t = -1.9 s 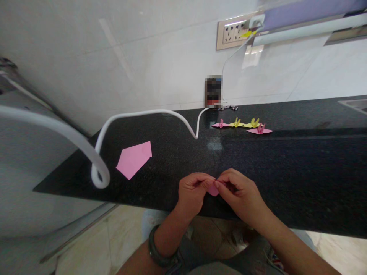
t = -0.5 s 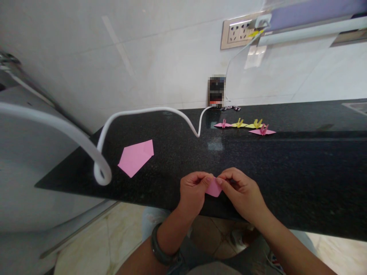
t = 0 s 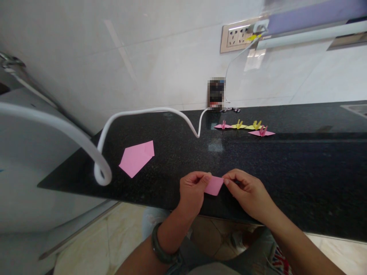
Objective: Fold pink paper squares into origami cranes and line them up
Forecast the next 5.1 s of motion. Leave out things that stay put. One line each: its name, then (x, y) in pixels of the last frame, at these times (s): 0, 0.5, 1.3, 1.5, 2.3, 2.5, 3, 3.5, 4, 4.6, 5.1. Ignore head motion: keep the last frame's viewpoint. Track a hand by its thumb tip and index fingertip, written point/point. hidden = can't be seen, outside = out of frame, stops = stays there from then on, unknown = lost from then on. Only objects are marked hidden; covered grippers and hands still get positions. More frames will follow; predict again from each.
folded pink paper: (214, 186) (214, 183) (215, 185) (213, 184) (211, 178) (215, 182) (215, 181) (220, 184) (222, 188) (217, 189) (221, 184)
left hand: (210, 176)/(211, 177) (209, 175)/(211, 177) (212, 178)/(214, 180) (210, 177)/(212, 179) (205, 172)/(206, 173) (211, 177)/(212, 180) (210, 176)/(212, 179) (213, 176)/(215, 177) (215, 179)/(217, 177) (209, 178)/(211, 182) (217, 180)/(220, 180)
right hand: (229, 180)/(225, 183) (224, 176)/(221, 179) (220, 177)/(223, 188) (221, 180)/(222, 189) (225, 182)/(225, 188) (222, 177)/(219, 176) (222, 173)/(219, 180) (226, 174)/(219, 176) (226, 175)/(219, 175) (217, 197)/(217, 170) (226, 174)/(223, 175)

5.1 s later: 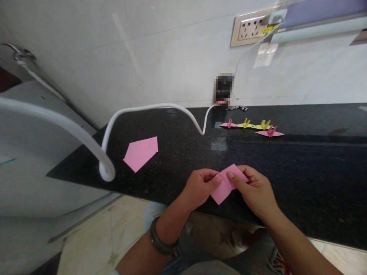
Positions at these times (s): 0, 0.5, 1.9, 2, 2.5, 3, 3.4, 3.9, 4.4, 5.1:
folded pink paper: (226, 184) (220, 187) (217, 188) (217, 189) (216, 189) (216, 189) (219, 188) (219, 188) (219, 188) (220, 191)
right hand: (232, 174)/(228, 175) (232, 180)/(224, 173) (236, 189)/(222, 181) (237, 189)/(222, 182) (234, 192)/(220, 186) (232, 195)/(220, 187) (228, 185)/(229, 187) stops

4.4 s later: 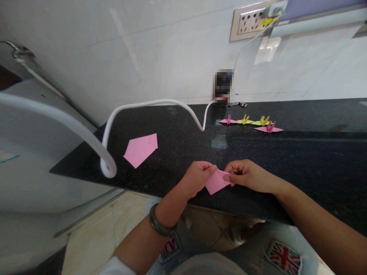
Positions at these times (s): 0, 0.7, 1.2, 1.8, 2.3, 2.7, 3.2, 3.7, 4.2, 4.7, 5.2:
folded pink paper: (217, 182) (218, 185) (220, 186) (220, 187) (220, 187) (220, 187) (221, 186) (222, 189) (223, 186) (220, 178) (220, 183)
left hand: (219, 168)/(219, 175) (224, 174)/(220, 178) (225, 175)/(220, 178) (225, 176)/(220, 179) (224, 176)/(220, 179) (225, 177)/(220, 179) (226, 174)/(221, 180) (224, 177)/(221, 184) (222, 174)/(220, 181) (218, 169)/(218, 174) (218, 167)/(219, 172)
right hand: (226, 178)/(228, 181) (226, 179)/(228, 182) (227, 179)/(228, 180) (229, 181)/(227, 182) (230, 183)/(227, 183) (232, 184)/(227, 184) (231, 182)/(227, 182) (226, 177)/(228, 183) (247, 172)/(247, 176) (225, 170)/(229, 173) (224, 169)/(222, 172)

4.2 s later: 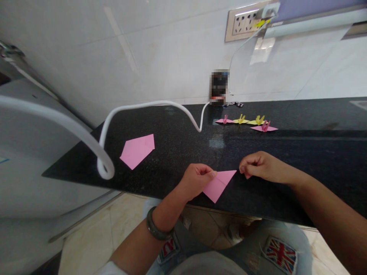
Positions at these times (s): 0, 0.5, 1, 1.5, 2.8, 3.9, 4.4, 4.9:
folded pink paper: (218, 185) (216, 177) (216, 182) (218, 184) (220, 183) (219, 183) (217, 179) (218, 179)
left hand: (218, 173)/(216, 180) (213, 168)/(214, 174) (213, 167)/(215, 171) (215, 169)/(217, 174) (213, 166)/(216, 170) (213, 167)/(215, 170) (209, 164)/(211, 169) (214, 169)/(214, 171)
right hand: (242, 170)/(242, 175) (221, 169)/(224, 172) (220, 168)/(218, 171) (221, 167)/(218, 170) (219, 173)/(218, 180) (218, 173)/(216, 179) stops

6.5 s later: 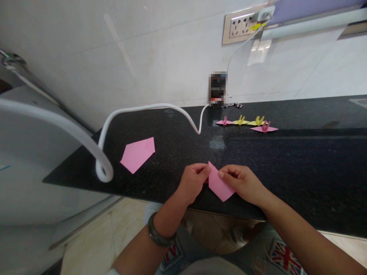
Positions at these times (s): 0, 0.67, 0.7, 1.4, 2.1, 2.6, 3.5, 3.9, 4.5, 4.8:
folded pink paper: (220, 183) (220, 186) (220, 186) (221, 187) (221, 188) (221, 190) (222, 187) (225, 180) (221, 175) (221, 183)
left hand: (213, 167)/(217, 171) (214, 168)/(217, 172) (214, 169)/(217, 172) (213, 169)/(215, 173) (213, 169)/(215, 170) (214, 170)/(215, 171) (217, 172)/(217, 178) (218, 174)/(220, 179) (214, 172)/(216, 176) (216, 176)/(218, 183)
right hand: (220, 174)/(219, 180) (219, 174)/(221, 183) (220, 174)/(221, 183) (219, 175)/(219, 183) (219, 176)/(220, 184) (219, 178)/(221, 185) (221, 175)/(223, 183) (225, 171)/(228, 179) (226, 169)/(227, 176) (224, 173)/(220, 165)

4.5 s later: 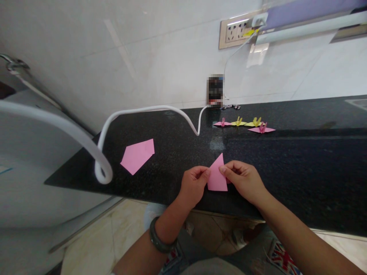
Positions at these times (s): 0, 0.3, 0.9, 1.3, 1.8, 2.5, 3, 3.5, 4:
folded pink paper: (217, 175) (217, 183) (215, 178) (209, 171) (207, 170) (205, 173) stops
left hand: (210, 172)/(213, 176) (212, 176)/(215, 183) (207, 173)/(211, 178) (199, 166)/(207, 173) (203, 170)/(205, 168) (203, 165)/(205, 166) (202, 165)/(205, 166) (201, 164)/(203, 165) (199, 163)/(202, 165)
right hand: (223, 169)/(224, 176) (220, 173)/(216, 165) (228, 164)/(226, 160) (220, 179)/(210, 175) (212, 162)/(209, 160) (216, 170)/(206, 167) (215, 173)/(205, 172) (217, 175)/(203, 169) (219, 174)/(203, 170)

